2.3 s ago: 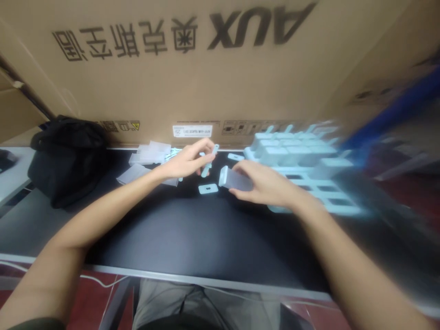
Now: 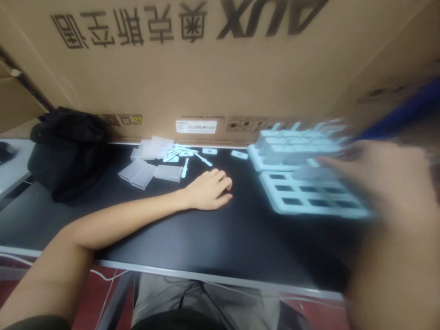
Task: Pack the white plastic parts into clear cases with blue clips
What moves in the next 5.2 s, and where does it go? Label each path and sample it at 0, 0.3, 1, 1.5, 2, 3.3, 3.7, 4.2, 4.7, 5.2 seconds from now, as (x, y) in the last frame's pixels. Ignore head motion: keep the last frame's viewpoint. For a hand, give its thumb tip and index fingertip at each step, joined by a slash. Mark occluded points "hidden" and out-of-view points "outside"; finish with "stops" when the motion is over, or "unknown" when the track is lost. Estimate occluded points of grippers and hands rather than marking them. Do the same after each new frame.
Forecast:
light blue slotted lid: hidden (312, 164) (322, 160) (322, 164) stops
clear plastic case: (168, 172) (168, 172) (168, 172) (168, 172) (161, 171) (189, 185) (190, 182) (188, 179) (194, 177) (196, 176)
light blue slotted lid: (239, 155) (239, 155) (239, 155) (240, 157) (241, 159) (196, 185) (193, 181) (191, 176) (195, 166) (197, 166)
light blue plastic stick: (203, 159) (203, 159) (203, 159) (203, 159) (203, 159) (203, 159) (203, 159) (197, 155) (205, 149) (198, 159)
light blue slotted lid: hidden hidden hidden (222, 200) (213, 230) stops
left hand: (230, 196)/(226, 190) (231, 197)/(226, 191) (225, 194)/(230, 195) (225, 193)/(229, 188) (201, 185)/(203, 173) (201, 193)/(204, 177) (197, 187)/(198, 178) (193, 186)/(196, 172) (193, 179)/(194, 162) (196, 181)/(196, 165)

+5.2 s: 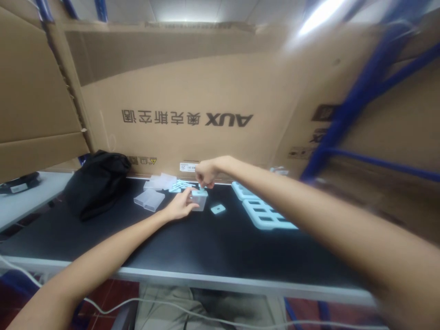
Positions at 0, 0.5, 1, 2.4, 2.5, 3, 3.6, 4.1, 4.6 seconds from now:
clear plastic case: (198, 202) (205, 196) (260, 193) (262, 197) stops
light blue slotted lid: (199, 193) (204, 186) hidden (262, 190) stops
clear plastic case: hidden hidden hidden hidden (169, 183) (170, 181) (171, 171) (204, 199) (208, 203)
light blue slotted lid: (204, 186) (204, 186) (204, 186) (201, 185) (202, 184) (213, 185) (213, 197) (213, 204) (202, 211)
left hand: (199, 206)/(198, 194) (199, 202)/(193, 190) (207, 223)/(216, 218) (187, 190)/(186, 183) (177, 185)/(174, 181) (171, 183)/(166, 177) (175, 174)/(168, 168) (212, 209)/(209, 198) (204, 219)/(202, 206)
right hand: (205, 193)/(204, 188) (212, 193)/(207, 187) (263, 190)/(257, 186) (204, 192)/(204, 185) (203, 194)/(203, 187) (216, 189)/(216, 191) (215, 201)/(215, 200) (206, 219)/(206, 210) (211, 202)/(206, 192)

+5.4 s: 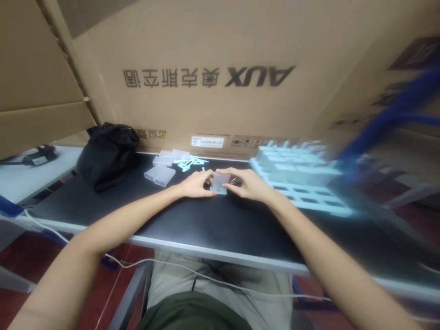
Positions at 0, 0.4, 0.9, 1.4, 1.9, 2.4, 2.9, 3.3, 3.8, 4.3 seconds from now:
clear plastic case: (220, 182) (220, 179) (221, 178) (232, 170) (236, 166) (241, 161) (242, 161) (243, 161) (245, 160) (234, 175)
light blue slotted lid: (219, 192) (216, 190) (216, 188) (225, 179) (228, 173) (231, 167) (230, 167) (232, 167) (234, 167) (220, 176)
light blue plastic stick: (203, 173) (203, 173) (203, 173) (206, 176) (223, 184) (221, 173) (221, 173) (222, 173) (222, 171) (217, 177)
left hand: (217, 196)/(216, 182) (182, 157)/(182, 154) (178, 160)/(177, 152) (206, 178)/(204, 175) (210, 186)/(212, 185) (214, 181)/(212, 178) (212, 182)/(212, 179) (213, 181)/(212, 178) (215, 179)/(213, 176) (215, 177)/(208, 169)
right hand: (225, 185)/(214, 173) (222, 191)/(214, 170) (220, 194)/(218, 164) (227, 184)/(231, 158) (227, 176)/(237, 158) (232, 170)/(245, 152) (232, 170)/(245, 152) (234, 169)/(245, 152) (237, 167)/(250, 151) (233, 176)/(244, 167)

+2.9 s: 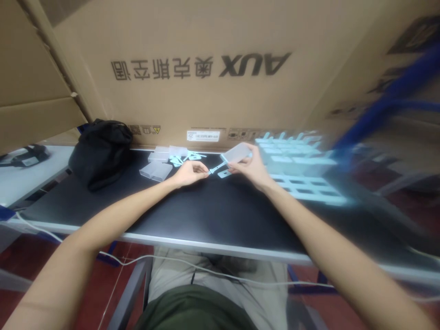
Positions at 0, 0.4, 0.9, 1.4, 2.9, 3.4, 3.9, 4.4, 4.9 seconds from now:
clear plastic case: (237, 154) (238, 154) (240, 153) (229, 169) (337, 178) (334, 176) (331, 174) stops
light blue slotted lid: (225, 161) (227, 161) (229, 160) (215, 171) hidden hidden (333, 167) stops
clear plastic case: hidden hidden hidden hidden hidden hidden (179, 153) (180, 152) (207, 142)
left hand: (209, 177)/(208, 174) (209, 176)/(209, 173) (211, 173)/(210, 171) (211, 172)/(204, 164) (216, 188)/(219, 185) (216, 189)/(219, 185) (178, 155)/(174, 143) (179, 154)/(176, 147) (210, 153)/(199, 142)
right hand: (228, 164)/(241, 145) (229, 163)/(241, 146) (233, 161)/(245, 144) (228, 170)/(239, 161) (332, 176)/(328, 173) unknown

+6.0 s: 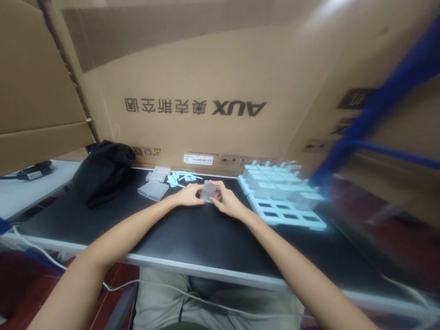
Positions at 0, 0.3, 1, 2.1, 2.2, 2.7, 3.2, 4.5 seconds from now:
clear plastic case: (209, 191) (209, 189) (211, 192) (222, 188) (225, 187) (222, 191) (227, 188) (212, 201)
light blue slotted lid: (208, 201) (208, 200) (209, 202) (219, 198) (221, 197) (219, 201) (223, 198) (205, 193)
light blue plastic stick: hidden hidden hidden hidden hidden (199, 178) (204, 188) (206, 187)
light blue slotted lid: (190, 178) (190, 178) (190, 178) (206, 193) (207, 194) (207, 194) (207, 194) hidden
left hand: (206, 203)/(208, 196) (208, 204)/(208, 194) (207, 204)/(209, 195) (205, 196)/(207, 192) (202, 191)/(204, 188) (195, 184)/(200, 183) (199, 188)/(204, 189) (206, 175)/(208, 177)
right hand: (211, 199)/(207, 183) (212, 199)/(208, 181) (214, 201)/(209, 186) (220, 191)/(226, 178) (222, 189)/(228, 176) (220, 192)/(222, 181) (224, 188)/(228, 179) (209, 199)/(210, 189)

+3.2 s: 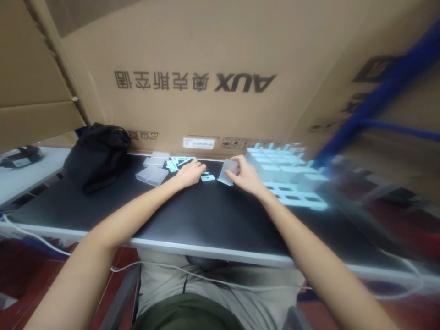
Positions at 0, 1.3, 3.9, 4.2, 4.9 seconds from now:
clear plastic case: (228, 171) (214, 184) hidden (303, 184) (303, 183)
light blue slotted lid: (225, 182) (207, 176) hidden hidden (304, 176)
clear plastic case: (156, 176) (156, 176) (156, 176) (156, 176) (176, 178)
left hand: (199, 173)/(204, 173) (208, 157)/(209, 160) (217, 186)/(216, 185) (221, 186)/(219, 182) (183, 184)/(179, 178)
right hand: (226, 171)/(230, 162) (211, 182)/(211, 173) unknown

